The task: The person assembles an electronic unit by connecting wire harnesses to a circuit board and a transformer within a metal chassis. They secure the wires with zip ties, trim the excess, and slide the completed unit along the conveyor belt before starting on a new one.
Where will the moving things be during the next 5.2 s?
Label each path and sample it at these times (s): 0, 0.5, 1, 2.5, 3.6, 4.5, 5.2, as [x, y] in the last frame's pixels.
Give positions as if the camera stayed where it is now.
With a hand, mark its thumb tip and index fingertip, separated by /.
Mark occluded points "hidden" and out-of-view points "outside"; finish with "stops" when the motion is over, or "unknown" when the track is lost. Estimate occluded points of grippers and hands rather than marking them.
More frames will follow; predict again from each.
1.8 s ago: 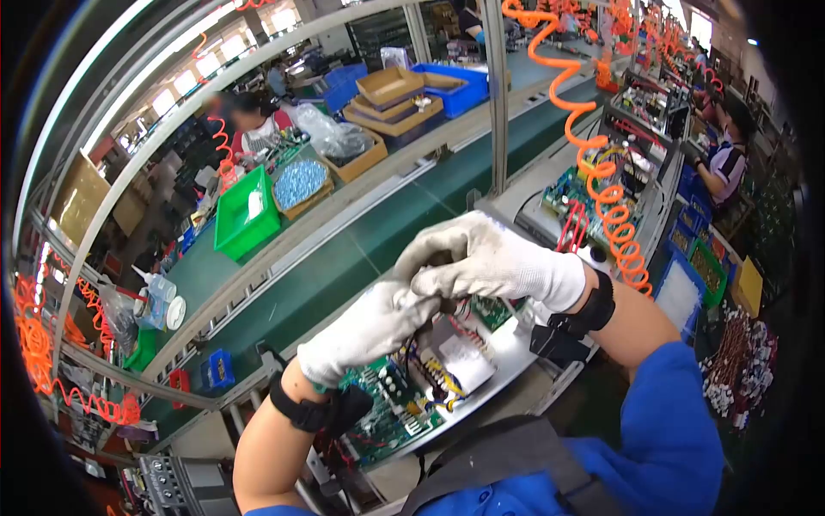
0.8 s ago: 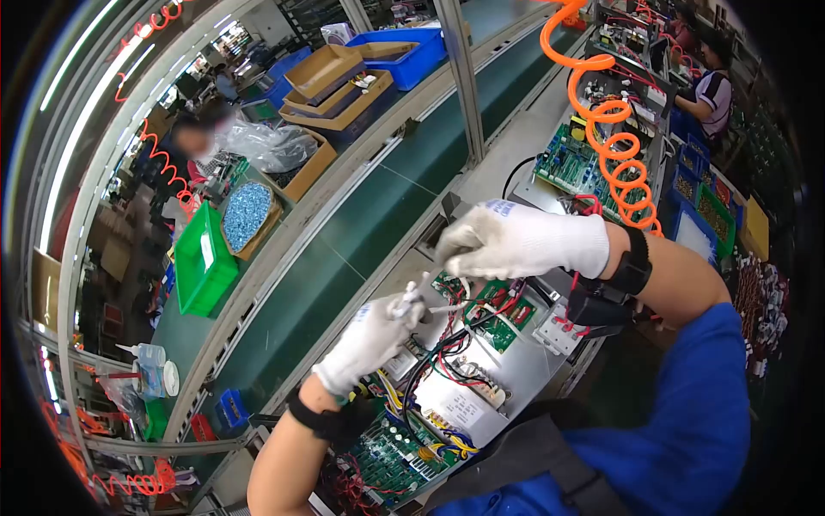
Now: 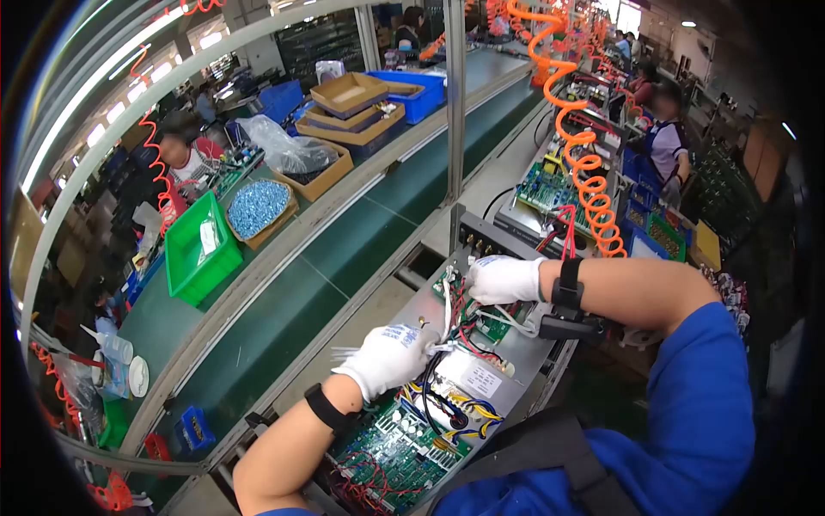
bunch of white zip ties: [380, 351] [366, 354] [410, 310] [421, 292] [431, 305] [424, 301] [432, 308]
white zip tie: [496, 319] [496, 330] hidden hidden [497, 320] [478, 335] [499, 320]
left hand: [420, 351]/[432, 340] [418, 363]/[425, 358] [418, 312]/[409, 316] [446, 291]/[450, 308] [461, 315]/[430, 322] [441, 305]/[439, 319] [440, 314]/[427, 314]
right hand: [479, 297]/[485, 291] [436, 304]/[438, 300] [442, 308]/[433, 287] [463, 289]/[455, 290] [449, 272]/[426, 264] [453, 289]/[445, 287] [438, 296]/[447, 298]

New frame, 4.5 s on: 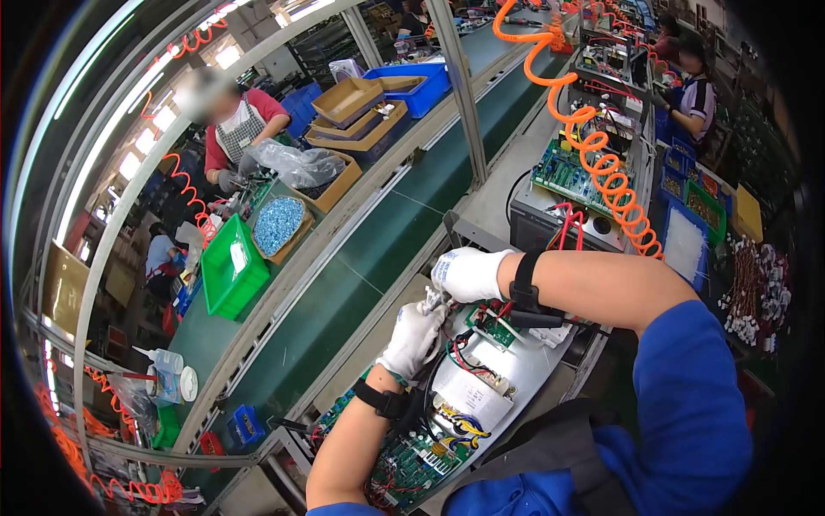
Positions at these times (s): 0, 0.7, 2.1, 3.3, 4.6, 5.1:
bunch of white zip ties: [428, 304] [441, 309] [384, 375] [403, 363] [366, 356] [419, 369]
white zip tie: [486, 335] [501, 323] hidden [494, 328] stops
left hand: [445, 308]/[444, 321] [448, 315]/[438, 314] [395, 376]/[395, 373] [412, 372]/[412, 376] [368, 365]/[367, 373] [408, 374]/[410, 371]
right hand: [458, 290]/[452, 288] [436, 302]/[450, 302] [471, 332]/[471, 320] [464, 345]/[446, 337] [454, 349]/[453, 337] [445, 357]/[442, 351]

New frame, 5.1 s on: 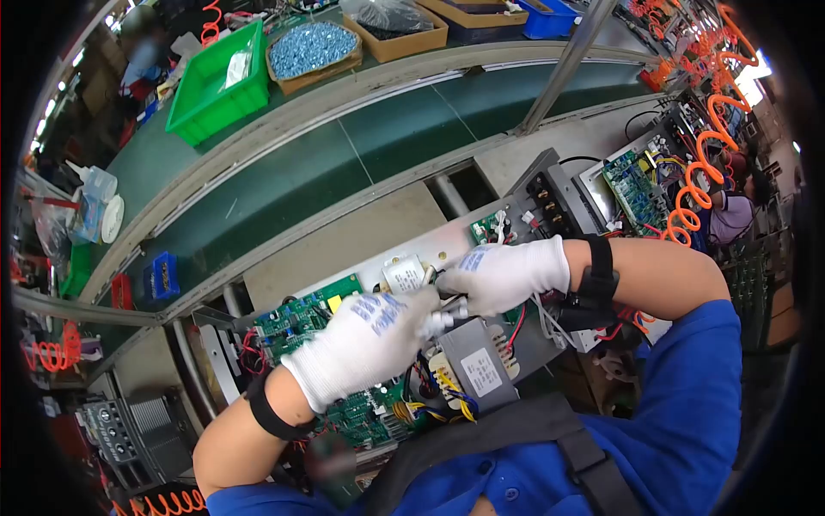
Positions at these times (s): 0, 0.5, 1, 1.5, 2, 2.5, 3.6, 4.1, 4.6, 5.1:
bunch of white zip ties: [441, 319] [404, 295] [429, 259] [447, 263] [418, 272] [445, 290] [446, 293] [436, 292] [411, 293] [409, 284]
white zip tie: [540, 313] [530, 319] [530, 330] hidden hidden hidden hidden hidden hidden [459, 289]
left hand: [425, 321]/[424, 315] [426, 309]/[424, 299] [422, 265]/[414, 256] [440, 281]/[427, 289] [424, 286]/[401, 275] [464, 306]/[436, 319] [467, 322]/[444, 318] [475, 319]/[463, 325] [455, 317]/[455, 311] [452, 302]/[458, 316]
right hand: [466, 311]/[461, 300] [459, 305]/[459, 302] [468, 308]/[452, 297] [461, 310]/[454, 294] [462, 306]/[441, 277] [465, 306]/[440, 294] [483, 307]/[458, 292] [487, 297]/[459, 286] [468, 298]/[450, 284] [456, 283]/[436, 268]

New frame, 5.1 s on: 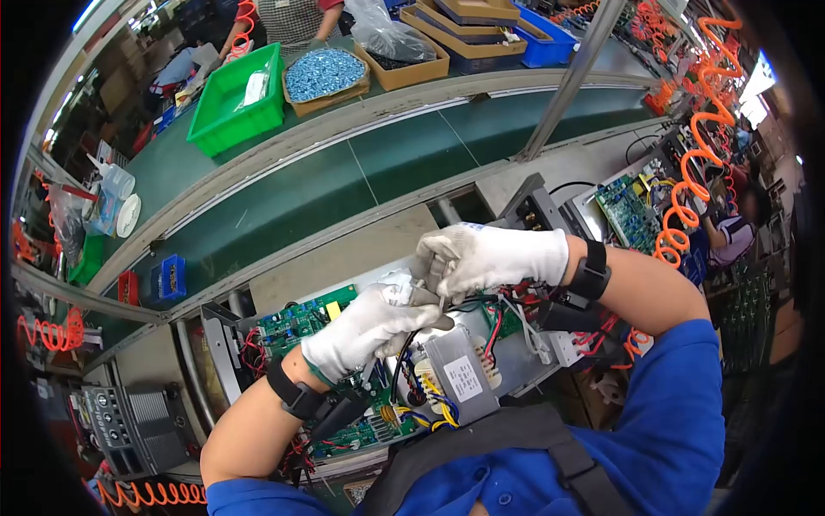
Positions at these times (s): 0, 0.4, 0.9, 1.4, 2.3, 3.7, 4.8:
bunch of white zip ties: [397, 292] [400, 296] [401, 298] [397, 296] [392, 279] [355, 414] [368, 366]
white zip tie: [442, 299] [437, 290] [440, 299] hidden hidden hidden [427, 279]
left hand: [434, 309]/[440, 324] [436, 306]/[435, 322] [438, 306]/[439, 320] [432, 309]/[428, 315] [426, 287]/[436, 297] [370, 429]/[383, 435] [369, 375]/[376, 357]
right hand: [440, 293]/[424, 280] [446, 285]/[425, 269] [444, 295]/[421, 278] [429, 289]/[412, 273] [465, 319]/[460, 301] [367, 461]/[346, 436] [421, 382]/[405, 359]

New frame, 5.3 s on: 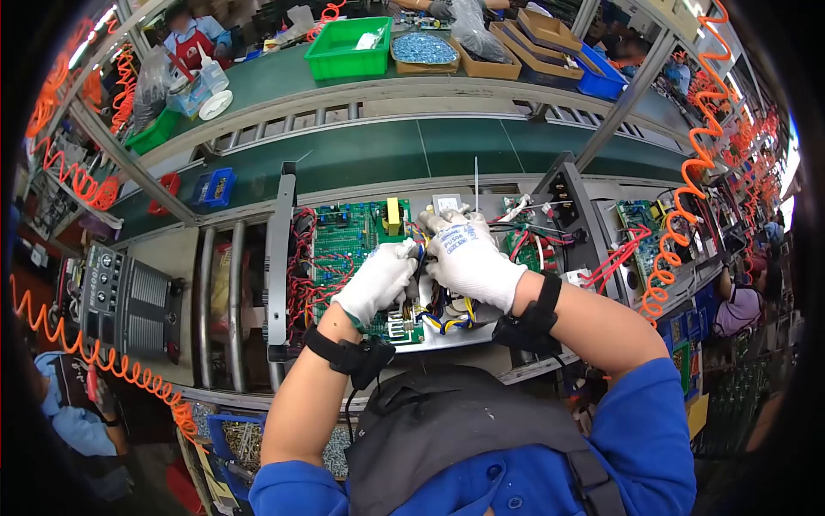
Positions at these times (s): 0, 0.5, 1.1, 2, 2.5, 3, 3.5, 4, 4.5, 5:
metal chassis with circuit boards and transformer: [436, 268] [436, 268] [436, 268] [436, 268] [436, 268] [436, 268] [436, 268] [447, 270] [439, 286] [413, 298]
bunch of white zip ties: [407, 250] [397, 221] [414, 237] [420, 240] [418, 251] [416, 257] [112, 389] [277, 326] [251, 301] [370, 450]
left hand: [418, 258]/[422, 270] [418, 232]/[420, 233] [439, 239]/[438, 256] [439, 252]/[430, 252] [433, 250]/[422, 261] [427, 270]/[424, 259] [260, 297]/[248, 267] [286, 316]/[268, 301] [269, 304]/[255, 288] [366, 441]/[381, 417]
right hand: [433, 264]/[430, 243] [450, 237]/[452, 230] [462, 249]/[462, 248] [468, 259]/[468, 257] [456, 254]/[454, 253] [444, 238]/[438, 237] [686, 226]/[681, 201] [556, 316]/[560, 305] [546, 357]/[553, 346] [430, 487]/[394, 463]

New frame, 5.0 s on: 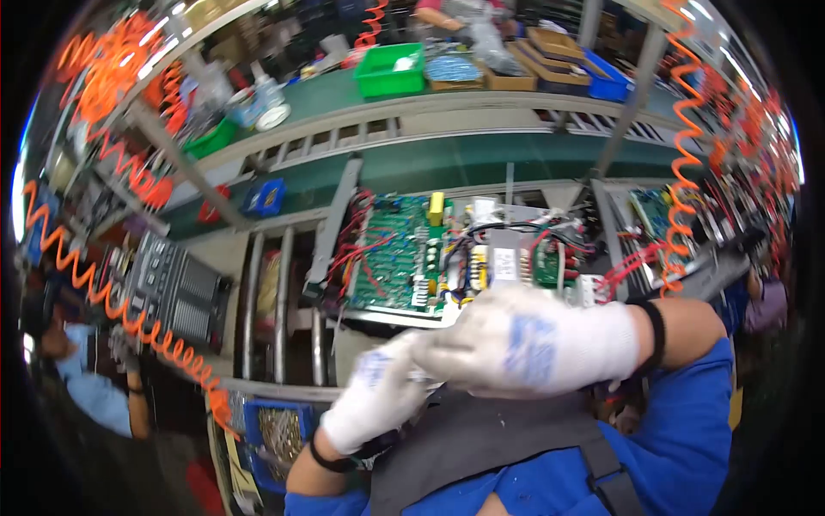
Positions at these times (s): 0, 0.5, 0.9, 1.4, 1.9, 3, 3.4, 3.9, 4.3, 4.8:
bunch of white zip ties: [419, 368] [358, 375] [375, 368] [347, 307] [349, 318] [359, 313] [366, 309] [357, 306] [353, 298] [350, 297]
left hand: [416, 358]/[431, 332] [380, 369]/[383, 356] [390, 359]/[394, 350] [361, 287]/[377, 289] [352, 309]/[347, 297] [364, 299]/[362, 288] [368, 299]/[362, 283] [374, 290]/[377, 292] [370, 282]/[366, 289] [364, 284]/[362, 279]
right hand: [476, 381]/[445, 342] [449, 279]/[431, 274] [396, 276]/[375, 267] [376, 248]/[361, 246] [358, 248]/[349, 246] [363, 242]/[351, 242] [373, 264]/[344, 270] [357, 266]/[340, 269] [360, 263]/[348, 268] [339, 271]/[349, 278]

